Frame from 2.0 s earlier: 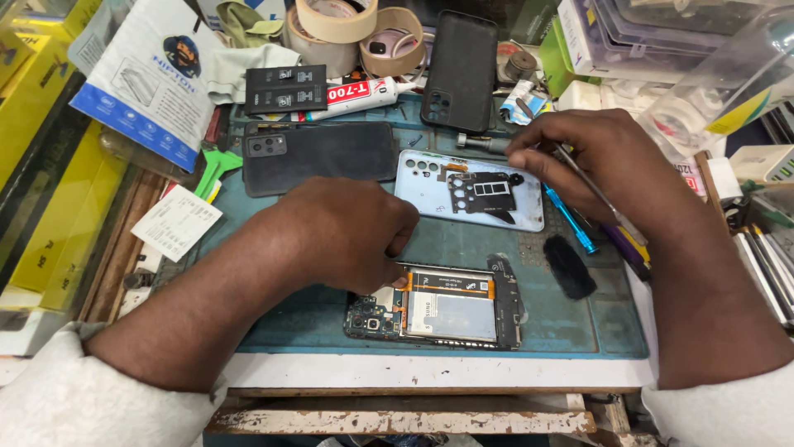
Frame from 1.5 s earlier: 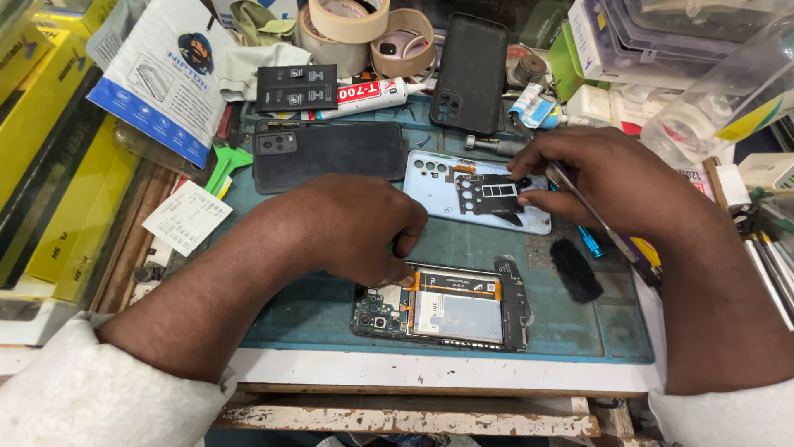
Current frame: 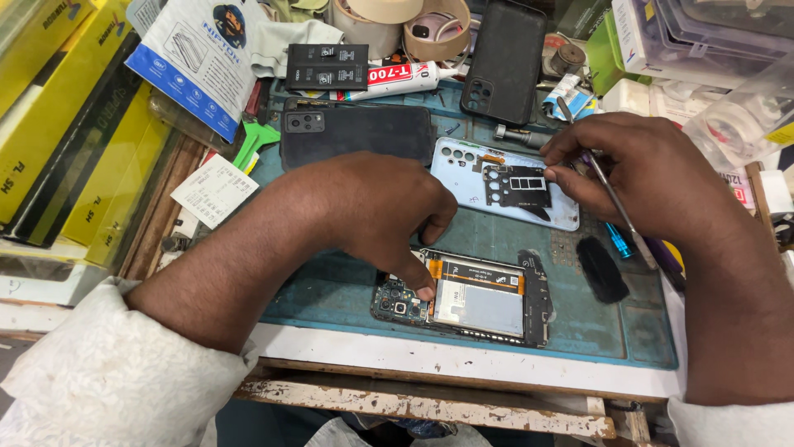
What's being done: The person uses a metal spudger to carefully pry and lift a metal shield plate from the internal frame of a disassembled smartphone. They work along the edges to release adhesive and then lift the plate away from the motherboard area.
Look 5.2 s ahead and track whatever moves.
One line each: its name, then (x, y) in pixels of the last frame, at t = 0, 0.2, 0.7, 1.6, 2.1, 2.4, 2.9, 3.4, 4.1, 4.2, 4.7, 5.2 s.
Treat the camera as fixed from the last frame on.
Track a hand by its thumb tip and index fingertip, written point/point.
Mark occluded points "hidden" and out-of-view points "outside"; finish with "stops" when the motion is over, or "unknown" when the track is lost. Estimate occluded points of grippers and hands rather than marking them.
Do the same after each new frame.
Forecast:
metal spudger: (608, 186) (610, 190) (607, 187) (614, 208) (597, 199) (611, 195) (618, 187) (664, 162) (577, 191) (582, 190) (601, 194) (589, 201)
black shield plate with SIM tray: (516, 187) (516, 187) (516, 187) (516, 187) (516, 186) (519, 190) (515, 186) (525, 158) (461, 187) (458, 185) (407, 189) (377, 195)
left hand: (419, 301)/(415, 242) (421, 299)/(416, 241) (420, 300)/(417, 243) (426, 240)/(430, 197) (419, 243)/(421, 200) (416, 243)/(419, 202) (415, 242)/(417, 201) (425, 225)/(424, 181) (472, 187)/(461, 162) (470, 182)/(459, 159) (417, 176)/(412, 161) (385, 173)/(382, 171)
right hand: (557, 182)/(559, 160) (556, 185)/(560, 164) (557, 185)/(561, 164) (546, 208)/(550, 173) (541, 211)/(547, 171) (553, 193)/(558, 171) (556, 181)/(560, 168) (575, 154)/(596, 141) (503, 185)/(526, 167) (507, 183)/(526, 165) (567, 181)/(567, 165) (563, 187)/(565, 167)

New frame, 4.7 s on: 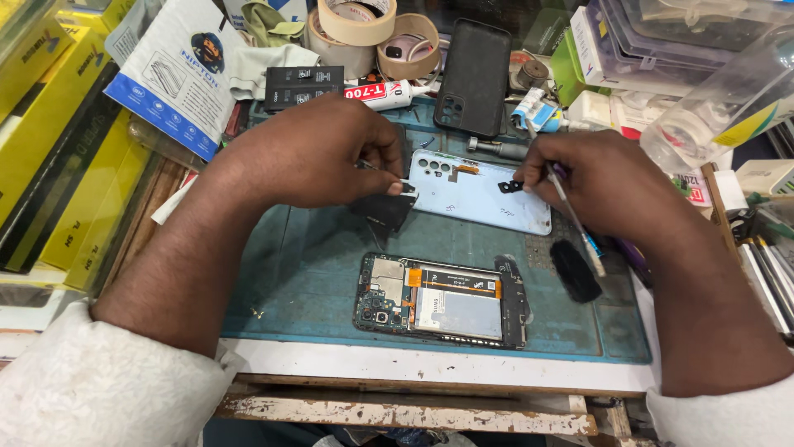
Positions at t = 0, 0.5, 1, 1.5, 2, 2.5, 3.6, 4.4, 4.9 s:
metal spudger: (566, 201) (556, 208) (559, 224) (498, 259) (561, 223) (546, 203) (558, 194) (558, 185) (551, 179)
black shield plate with SIM tray: (382, 205) (357, 212) (357, 218) (357, 223) (357, 227) (360, 229) stops
small black camera lens cover: (510, 186) (510, 186) (489, 203) (454, 243) (466, 245) stops
left hand: (390, 191)/(385, 178) (361, 191)/(358, 189) (360, 201)/(354, 192) (359, 209)/(355, 196) (359, 211)/(360, 199) (364, 215)/(364, 201) (380, 216)/(385, 184) (399, 199)/(384, 178) (402, 187)/(398, 148)
right hand: (534, 190)/(532, 176) (531, 196)/(531, 177) (503, 218)/(517, 202) (474, 261)/(475, 241) (506, 205)/(521, 191) (527, 183)/(530, 171) (536, 172)/(544, 159) (535, 174)/(544, 157) (530, 174)/(535, 157)

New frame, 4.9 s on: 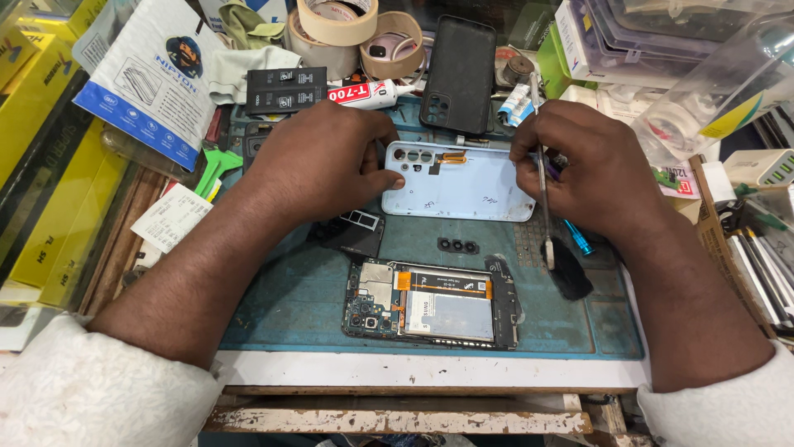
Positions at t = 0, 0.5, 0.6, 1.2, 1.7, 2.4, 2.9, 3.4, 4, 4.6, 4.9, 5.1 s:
metal spudger: (542, 174) (555, 179) (559, 184) (551, 228) (544, 234) (541, 238) (548, 222) (570, 214) (527, 267) (491, 301) (492, 306) (491, 310)
light blue phone back cover: (459, 181) (460, 186) (462, 193) (468, 216) (464, 219) (460, 218) (464, 205) (452, 208) (444, 260) (416, 288) (414, 298) (410, 304)
left hand: (391, 186)/(385, 146) (388, 190)/(382, 164) (389, 197)/(382, 172) (373, 229)/(386, 200) (369, 231)/(382, 202) (375, 222)/(389, 196) (383, 207)/(391, 184) (375, 210)/(386, 178) (354, 272)/(346, 242) (394, 383)/(377, 316) (400, 381)/(379, 314) (398, 372)/(383, 319)
right hand: (521, 169)/(525, 152) (515, 179)/(528, 162) (518, 194)/(532, 176) (526, 243)/(533, 211) (520, 251)/(525, 213) (518, 254)/(523, 217) (521, 237)/(529, 204) (506, 240)/(510, 216) (475, 295)/(481, 255) (448, 331)/(456, 282) (446, 339)/(454, 287) (444, 345)/(451, 291)

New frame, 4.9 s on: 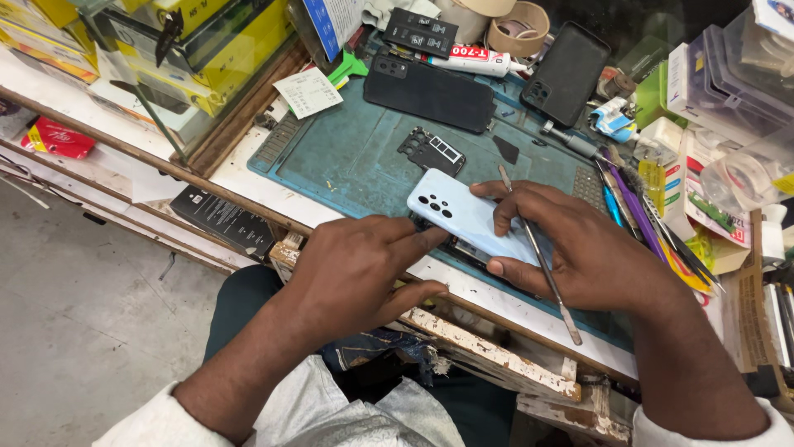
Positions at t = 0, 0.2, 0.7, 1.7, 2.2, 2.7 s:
metal spudger: (538, 253) (538, 253) (522, 263) (537, 235) (511, 278) (504, 286)
light blue phone back cover: (479, 221) (477, 222) (460, 236) (469, 288) (465, 306) (468, 311)
left hand: (440, 293)/(436, 235) (442, 284)/(438, 240) (417, 254)/(391, 212) (391, 290)/(401, 257) (395, 292)/(392, 285) (402, 297)/(408, 291)
right hand: (489, 271)/(508, 232) (488, 273)/(505, 232) (479, 290)/(488, 242) (528, 280)/(509, 269) (455, 293)/(460, 278) (445, 294)/(457, 279)

